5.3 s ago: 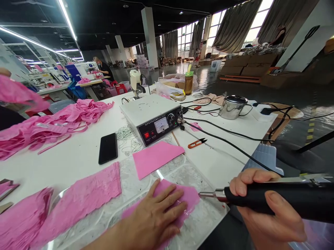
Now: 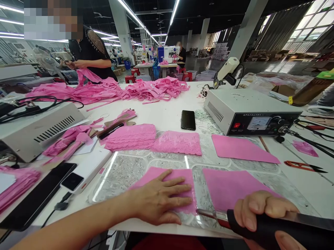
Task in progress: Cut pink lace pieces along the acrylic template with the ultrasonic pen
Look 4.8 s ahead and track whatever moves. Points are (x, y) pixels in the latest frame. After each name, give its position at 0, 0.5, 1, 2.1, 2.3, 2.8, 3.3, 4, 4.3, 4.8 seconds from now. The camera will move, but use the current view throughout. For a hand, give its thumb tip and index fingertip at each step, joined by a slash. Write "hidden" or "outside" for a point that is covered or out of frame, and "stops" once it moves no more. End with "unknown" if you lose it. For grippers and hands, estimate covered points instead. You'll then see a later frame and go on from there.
black ultrasonic pen: (277, 228) (221, 212) (179, 200) (143, 202) (145, 201) (156, 198) (268, 177) (269, 175) (266, 174) (262, 174)
left hand: (182, 227)/(192, 203) (154, 197)/(169, 188) (116, 197)/(137, 194) (120, 199)/(138, 195) (120, 199)/(138, 194) (116, 198)/(136, 193) (154, 199)/(167, 190) (171, 210)/(185, 192) (171, 213)/(186, 194) (171, 214)/(187, 197)

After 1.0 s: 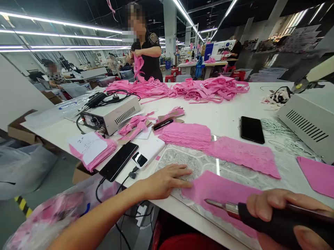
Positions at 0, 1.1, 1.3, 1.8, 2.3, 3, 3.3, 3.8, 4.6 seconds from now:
black ultrasonic pen: (284, 222) (241, 204) (241, 204) (267, 208) hidden hidden outside outside outside
left hand: (172, 183)/(192, 188) (174, 186)/(192, 189) (174, 186)/(192, 189) (171, 183)/(192, 187) (214, 202)/(233, 200) (232, 222)/(257, 212) (233, 226)/(258, 215) (232, 227)/(260, 218) (206, 211)/(219, 195)
right hand: (286, 218)/(276, 200) (228, 195)/(228, 186) (229, 195)/(228, 187) (249, 197)/(249, 188) outside outside outside outside outside

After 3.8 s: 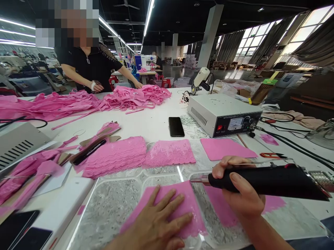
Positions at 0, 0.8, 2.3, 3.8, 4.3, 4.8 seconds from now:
black ultrasonic pen: (264, 181) (240, 182) (179, 184) (144, 218) (156, 202) (236, 173)
left hand: (178, 243)/(192, 216) outside/(160, 218) outside/(130, 248) outside outside unknown
right hand: (231, 172)/(230, 165) (220, 173)/(224, 167) (157, 181)/(159, 178) (127, 214)/(131, 207) (137, 200)/(142, 195) (206, 168)/(209, 165)

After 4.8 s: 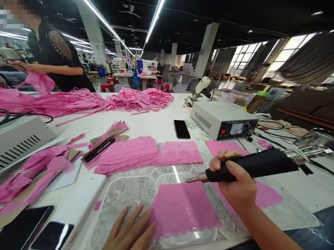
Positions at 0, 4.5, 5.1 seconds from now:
black ultrasonic pen: (253, 165) (310, 165) (297, 154)
right hand: (225, 162)/(227, 160) (277, 160)/(276, 158) (273, 152)/(272, 149)

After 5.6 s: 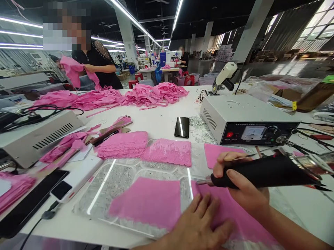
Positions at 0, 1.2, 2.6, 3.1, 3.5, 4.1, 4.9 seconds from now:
black ultrasonic pen: (258, 174) (248, 170) outside (331, 189) (321, 186) (279, 174) outside
left hand: outside/(233, 218) (230, 240)/(233, 222) outside/(234, 218) outside/(231, 220) outside/(230, 220) outside/(229, 218) (225, 249)/(229, 218)
right hand: (222, 168)/(226, 163) (217, 166)/(222, 164) (302, 177)/(305, 175) (284, 175)/(287, 171) (275, 173)/(280, 172) (245, 168)/(246, 164) outside

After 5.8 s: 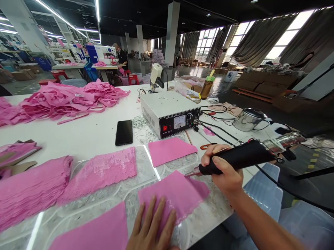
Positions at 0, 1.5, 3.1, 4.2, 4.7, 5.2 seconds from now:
black ultrasonic pen: (240, 158) (276, 167) hidden hidden (194, 195) (190, 195)
left hand: (176, 244)/(174, 211) (173, 241)/(173, 211) (205, 189)/(207, 187) outside outside outside
right hand: (214, 156)/(215, 155) (247, 164)/(247, 159) unknown

